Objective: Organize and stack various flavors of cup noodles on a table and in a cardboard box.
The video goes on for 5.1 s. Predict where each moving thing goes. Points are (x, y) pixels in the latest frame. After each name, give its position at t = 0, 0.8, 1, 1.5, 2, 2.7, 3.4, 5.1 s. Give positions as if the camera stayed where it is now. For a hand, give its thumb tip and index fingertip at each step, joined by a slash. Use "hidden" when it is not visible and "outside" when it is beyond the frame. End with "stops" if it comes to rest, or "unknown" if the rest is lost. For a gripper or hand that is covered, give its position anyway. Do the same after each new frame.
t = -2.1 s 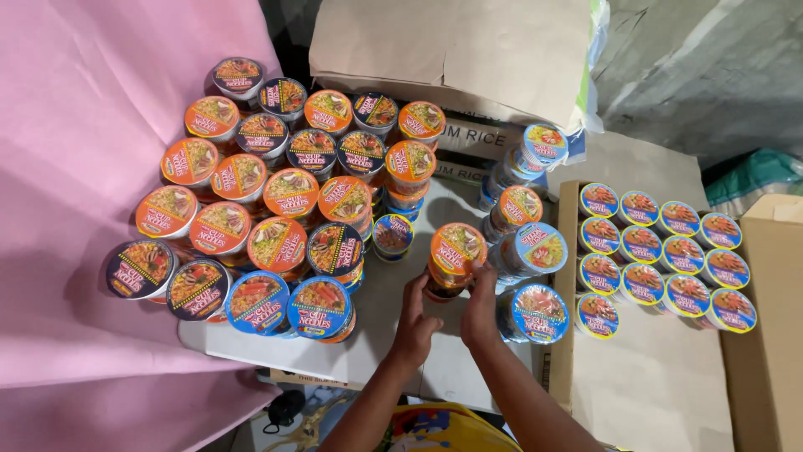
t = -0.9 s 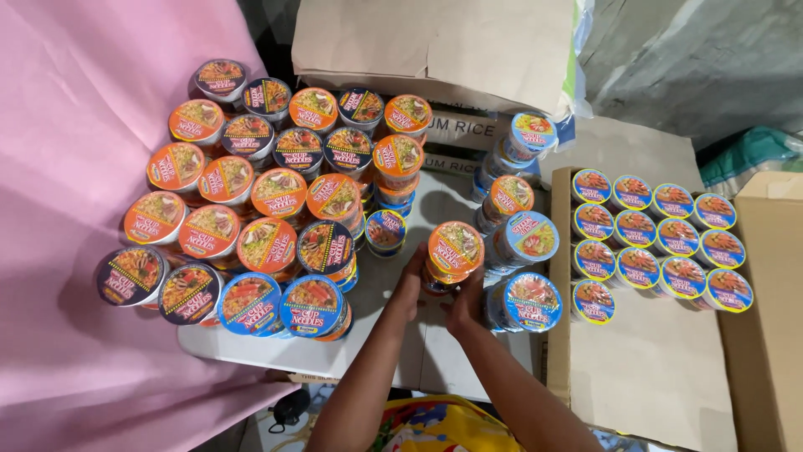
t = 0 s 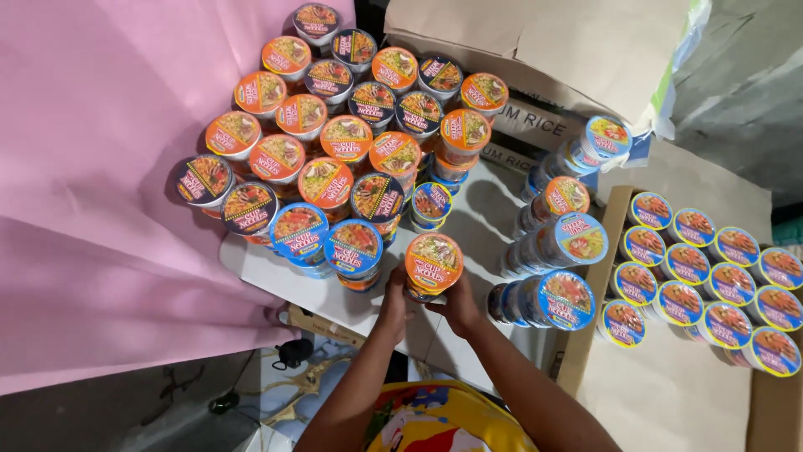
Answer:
tall orange-lidded noodle cup stack: (433, 265) (501, 356) (524, 386) (535, 375) (538, 374) (520, 368) stops
small blue yellow-rimmed noodle cups: (430, 202) (430, 202) (430, 202) (430, 202) (430, 202) (430, 202) (430, 202) (434, 224)
left hand: (399, 270)/(407, 268) (474, 349)/(483, 352) (498, 369)/(505, 368) (503, 364)/(511, 362) (507, 365)/(509, 359) (489, 363)/(491, 354) (428, 365)/(428, 346) unknown
right hand: (458, 265)/(432, 265) (525, 363)/(497, 347) (542, 390)/(516, 372) (558, 387)/(527, 365) (579, 389)/(532, 364) (589, 412)/(536, 383) (460, 429)/(447, 410) (437, 227)/(448, 227)

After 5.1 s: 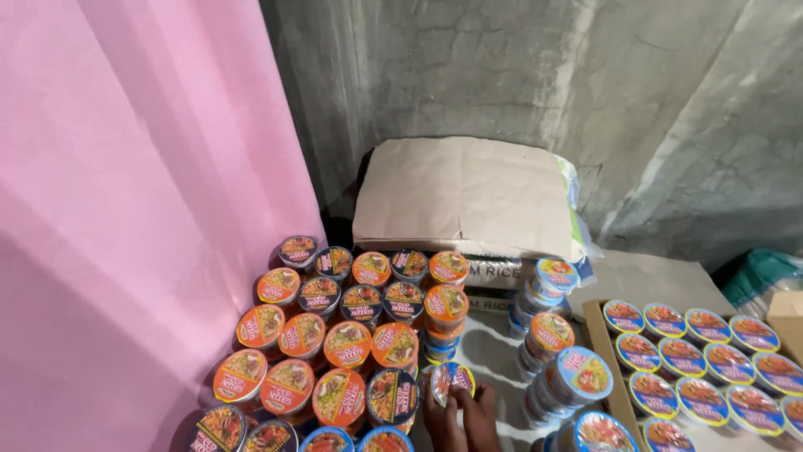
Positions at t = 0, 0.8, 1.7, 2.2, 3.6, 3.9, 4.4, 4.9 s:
small blue yellow-rimmed noodle cups: (452, 384) (487, 393) outside outside outside outside outside outside
right hand: (457, 387)/(467, 384) (508, 405)/(513, 376) outside outside outside outside outside outside

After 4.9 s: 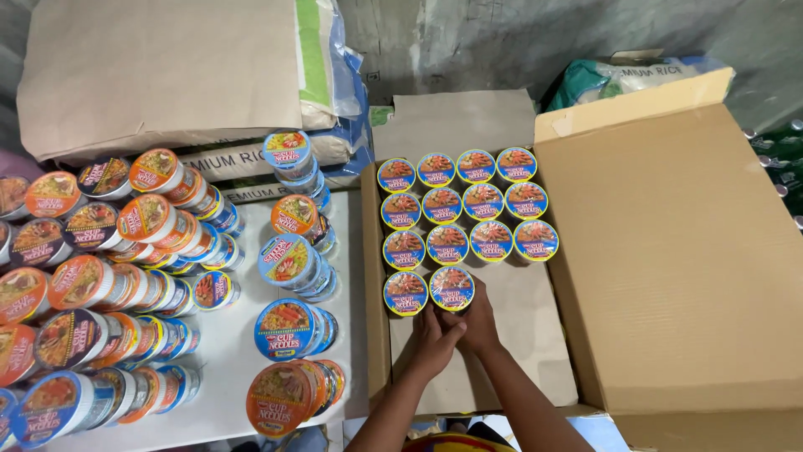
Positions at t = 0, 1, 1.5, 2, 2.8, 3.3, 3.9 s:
small blue yellow-rimmed noodle cups: (215, 290) (215, 290) (215, 290) (215, 290) (215, 290) (220, 296) (222, 305)
left hand: (463, 326)/(435, 293) (311, 431)/(314, 375) outside outside (165, 332)/(162, 323) (169, 335)/(161, 320) (99, 336)/(123, 317)
right hand: (443, 311)/(466, 272) (340, 406)/(366, 341) outside outside/(108, 444) (179, 296)/(202, 284) (171, 311)/(178, 286) (170, 313)/(171, 302)

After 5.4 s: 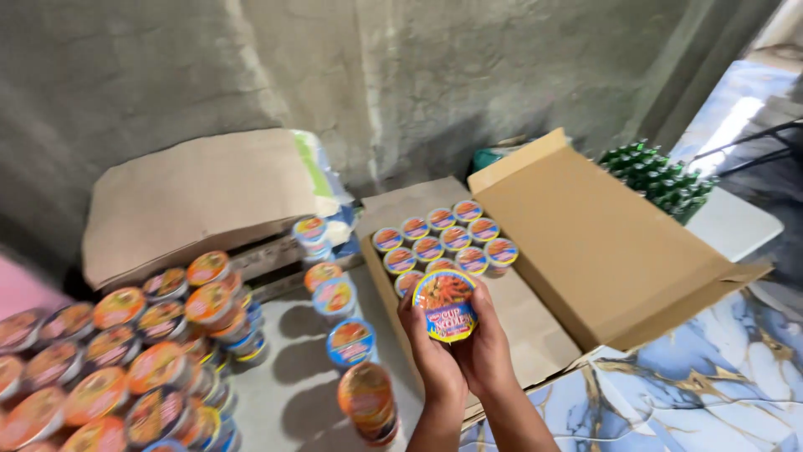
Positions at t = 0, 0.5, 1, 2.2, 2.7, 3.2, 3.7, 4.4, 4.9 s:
small blue yellow-rimmed noodle cups: (445, 305) (509, 294) (512, 284) (503, 271) (504, 273) (501, 274) stops
left hand: (410, 310)/(416, 286) (495, 288)/(494, 278) (506, 270)/(498, 271) (522, 278)/(500, 268) (525, 287)/(504, 275) (496, 299)/(490, 302) (489, 300)/(482, 301) (479, 300)/(476, 301) (480, 284)/(487, 294)
right hand: (481, 289)/(456, 270) (545, 278)/(525, 266) (519, 285)/(523, 251) (514, 271)/(511, 246) (512, 277)/(511, 249) (509, 279)/(508, 254) stops

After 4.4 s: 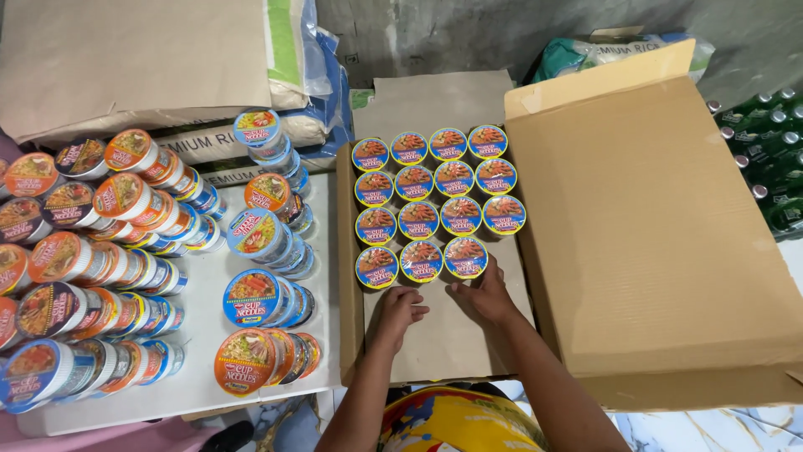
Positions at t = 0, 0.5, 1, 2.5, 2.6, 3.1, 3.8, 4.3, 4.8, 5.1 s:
small blue yellow-rimmed noodle cups: (465, 257) (463, 258) (463, 258) (445, 258) stops
left hand: (413, 294)/(414, 290) (419, 277)/(425, 291) (399, 276)/(410, 296) (405, 305)/(408, 316) (399, 311)/(404, 320) (270, 435)/(287, 413) outside outside/(8, 396) (95, 265)/(107, 251) (105, 239)/(113, 229)
right hand: (453, 285)/(472, 252) (455, 282)/(472, 251) (453, 282)/(471, 250) (469, 290)/(513, 249) (460, 295)/(499, 246) (305, 438)/(305, 326) outside (22, 425)/(54, 374) (90, 245)/(124, 230) (118, 195)/(151, 200)

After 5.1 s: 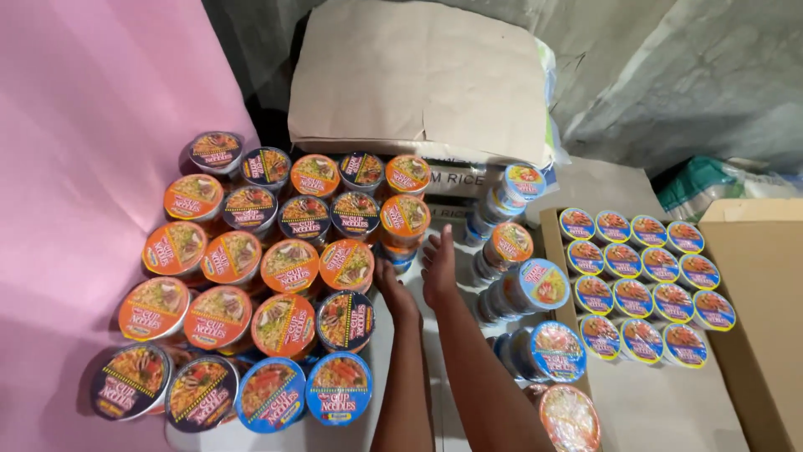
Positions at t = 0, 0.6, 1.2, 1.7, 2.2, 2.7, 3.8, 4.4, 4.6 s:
short orange-lidded noodle cup stack: (404, 220) (407, 231) (452, 273) (457, 291) stops
single small blue noodle cup: hidden hidden (410, 272) (410, 272) (410, 272) (410, 272) (410, 290) (409, 322) (416, 341)
left hand: (388, 264)/(380, 253) (393, 258)/(383, 257) (436, 296)/(424, 287) (443, 312)/(431, 306) (447, 318)/(436, 309) (403, 316)/(392, 308) (401, 301)/(377, 293) (415, 327)/(380, 312) (409, 334)/(386, 323)
right hand: (450, 232)/(432, 236) (440, 233)/(419, 233) (476, 292)/(458, 281) (476, 313)/(460, 303) (471, 321)/(461, 311) (438, 340)/(434, 335) (398, 309)/(411, 307) (402, 341)/(417, 334) (413, 351)/(428, 349)

